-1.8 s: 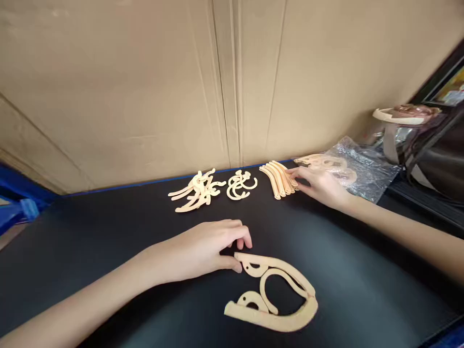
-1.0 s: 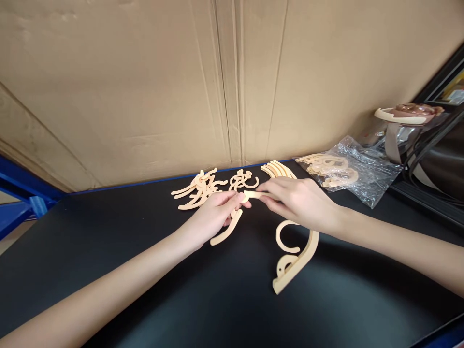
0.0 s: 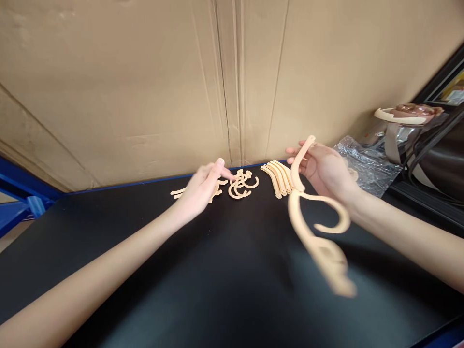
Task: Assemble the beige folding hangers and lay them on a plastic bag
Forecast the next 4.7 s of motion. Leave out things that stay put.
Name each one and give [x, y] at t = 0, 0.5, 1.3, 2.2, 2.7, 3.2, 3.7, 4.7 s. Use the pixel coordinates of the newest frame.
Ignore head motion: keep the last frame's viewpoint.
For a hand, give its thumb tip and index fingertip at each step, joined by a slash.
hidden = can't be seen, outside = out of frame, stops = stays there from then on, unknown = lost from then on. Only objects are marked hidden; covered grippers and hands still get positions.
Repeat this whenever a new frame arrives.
beige hanger arm: [310, 242] [227, 185] [239, 227] [240, 218] [239, 216] [261, 197] [273, 191] [272, 193]
beige hanger arm: [297, 162] [270, 176] [290, 189] [290, 172] [292, 162] [291, 175] [291, 168] [287, 169]
beige hanger hook: [339, 208] [257, 192] hidden hidden hidden hidden hidden hidden
beige hanger end piece: [332, 253] [227, 210] hidden hidden hidden hidden hidden hidden
left hand: [221, 160]/[235, 183] [245, 197]/[249, 192] [264, 222]/[261, 224] [259, 187]/[252, 207] [254, 183]/[252, 200] [267, 166]/[272, 178] [275, 161]/[287, 176] [274, 163]/[284, 179]
right hand: [301, 141]/[302, 147] [280, 187]/[276, 171] [275, 179]/[275, 190] [284, 171]/[285, 171] [290, 163]/[288, 160] [291, 171]/[287, 174] [296, 172]/[292, 168] [284, 173]/[289, 175]

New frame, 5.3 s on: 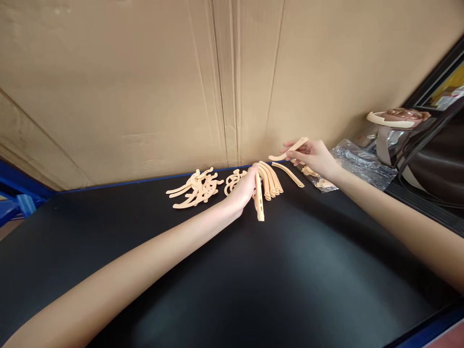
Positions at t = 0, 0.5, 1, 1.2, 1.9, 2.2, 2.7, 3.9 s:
beige hanger arm: [259, 194] [262, 187] [269, 181] [273, 176] [256, 163] [298, 156] [274, 169] [282, 164]
beige hanger arm: [290, 150] [280, 172] hidden hidden hidden hidden hidden hidden
beige hanger hook: hidden hidden [264, 194] [261, 183] [247, 183] [239, 165] hidden hidden
beige hanger end piece: hidden hidden hidden [275, 196] [319, 196] [342, 197] [242, 193] [191, 180]
left hand: [260, 162]/[270, 175] [262, 159]/[276, 172] [269, 162]/[269, 175] [255, 161]/[260, 176] [245, 159]/[238, 183] [244, 162]/[236, 183] [251, 180]/[255, 184] [196, 175]/[190, 177]
right hand: [286, 153]/[282, 149] [294, 179]/[275, 170] [273, 174]/[269, 174] [263, 173]/[261, 179] [268, 167]/[265, 170] [284, 137]/[280, 145] [283, 174]/[288, 168] [287, 169]/[281, 169]

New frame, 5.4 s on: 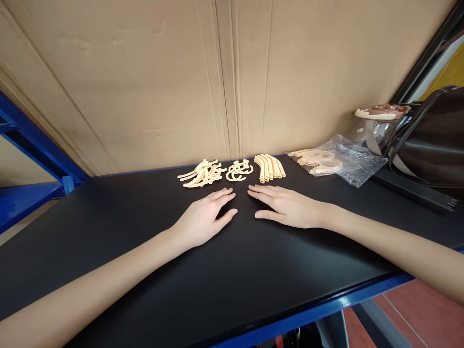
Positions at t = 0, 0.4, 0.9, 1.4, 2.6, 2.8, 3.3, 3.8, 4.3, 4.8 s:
beige hanger end piece: hidden hidden [196, 175] [203, 169] [234, 205] [234, 205] [234, 205] [234, 205] [237, 205] [238, 206]
beige hanger end piece: hidden hidden hidden hidden [199, 177] [201, 177] [216, 177] [239, 201] stops
left hand: [236, 211]/[235, 194] [224, 196]/[227, 200] [201, 181]/[194, 185] [197, 174]/[198, 178] [197, 185]/[197, 188] [197, 182]/[196, 186] [212, 181]/[212, 183] [237, 207]/[233, 206] [234, 206]/[237, 204] [238, 206]/[242, 204]
right hand: [257, 217]/[248, 192] [258, 219]/[249, 194] [261, 218]/[250, 195] [261, 218]/[250, 196] [260, 202]/[252, 199] [259, 203]/[253, 199] [258, 203]/[252, 196] [253, 205]/[251, 201] [252, 205]/[247, 198] [251, 201]/[251, 200]

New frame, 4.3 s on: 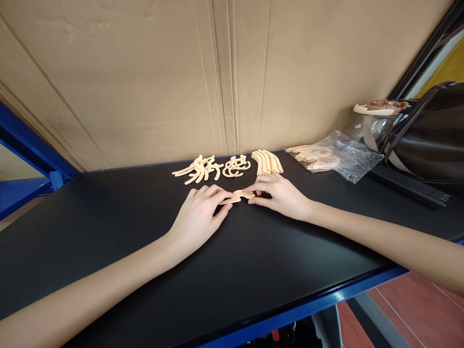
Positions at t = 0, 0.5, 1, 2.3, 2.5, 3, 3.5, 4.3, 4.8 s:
beige hanger end piece: [233, 201] [234, 202] [234, 199] [234, 199] [234, 199] [234, 199] [234, 199] [220, 197] [219, 196]
beige hanger end piece: [235, 196] [237, 196] [235, 194] [235, 194] [235, 194] [235, 194] [235, 194] [220, 193] [220, 192]
beige hanger hook: hidden hidden [237, 163] [229, 221] stops
beige hanger arm: hidden hidden hidden [274, 161] [274, 161] [275, 161] [281, 158] [252, 189] [257, 197]
beige hanger arm: hidden hidden hidden [279, 160] [279, 160] [278, 160] [283, 156] [252, 184] [256, 193]
left hand: [231, 202]/[234, 200] [234, 202]/[238, 200] [236, 158]/[233, 164] [232, 215]/[227, 214] [232, 213]/[233, 206] [229, 213]/[232, 208] [229, 223]/[240, 212] [225, 214]/[221, 208] [222, 212]/[220, 207]
right hand: [249, 201]/[243, 193] [248, 197]/[248, 196] [255, 187]/[252, 184] [272, 156]/[275, 154] [278, 152]/[273, 160] [276, 159]/[274, 158] [288, 162]/[292, 167] [266, 193]/[266, 188] [253, 205]/[254, 197]

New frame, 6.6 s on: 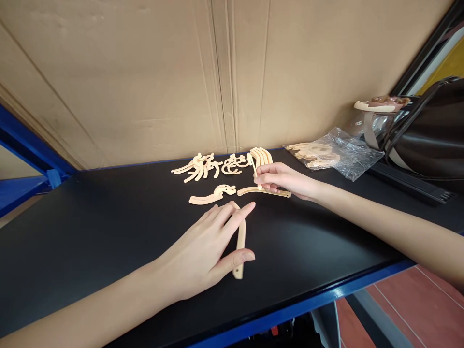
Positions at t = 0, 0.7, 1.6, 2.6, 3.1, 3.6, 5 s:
beige hanger hook: [253, 166] [246, 183] [252, 172] [253, 178] [230, 174] [218, 177] [227, 187]
beige hanger arm: [241, 237] [218, 252] [233, 211] [234, 218] [205, 236] [198, 240] [197, 248]
beige hanger arm: [265, 190] [265, 190] [265, 190] [265, 190] [256, 191] [254, 198] [249, 206]
left hand: [251, 248]/[255, 206] [237, 233]/[223, 229] [228, 217]/[237, 207] [233, 226]/[244, 208] [231, 214]/[238, 194] [225, 198]/[231, 199] [230, 205]/[234, 206]
right hand: [253, 182]/[265, 186] [245, 206]/[252, 201] [248, 193]/[252, 190] [248, 196]/[246, 201] [250, 196]/[252, 193] [251, 192]/[250, 199] [244, 215]/[251, 206]

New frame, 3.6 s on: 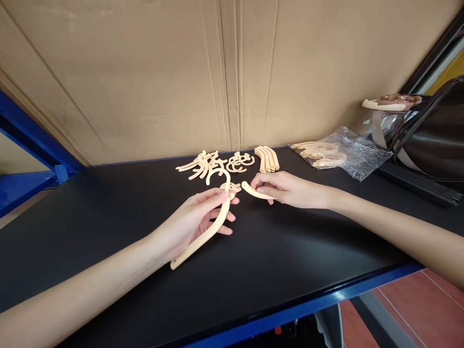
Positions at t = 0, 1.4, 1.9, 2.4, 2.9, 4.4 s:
beige hanger hook: [225, 174] [234, 184] [230, 182] [237, 187] [235, 180] [268, 192]
beige hanger arm: [204, 237] [204, 244] [201, 253] [211, 238] [203, 227] [269, 206]
beige hanger arm: [261, 195] [256, 204] [254, 213] [253, 219] [256, 196] [261, 188]
left hand: [232, 195]/[237, 196] [237, 202]/[241, 204] [239, 208]/[235, 218] [239, 209]/[232, 223] [234, 215]/[221, 229] [215, 196]/[225, 192]
right hand: [258, 190]/[257, 197] [251, 213]/[258, 204] [249, 219]/[258, 213] [248, 225]/[261, 225] [249, 210]/[253, 191] [274, 184]/[275, 191]

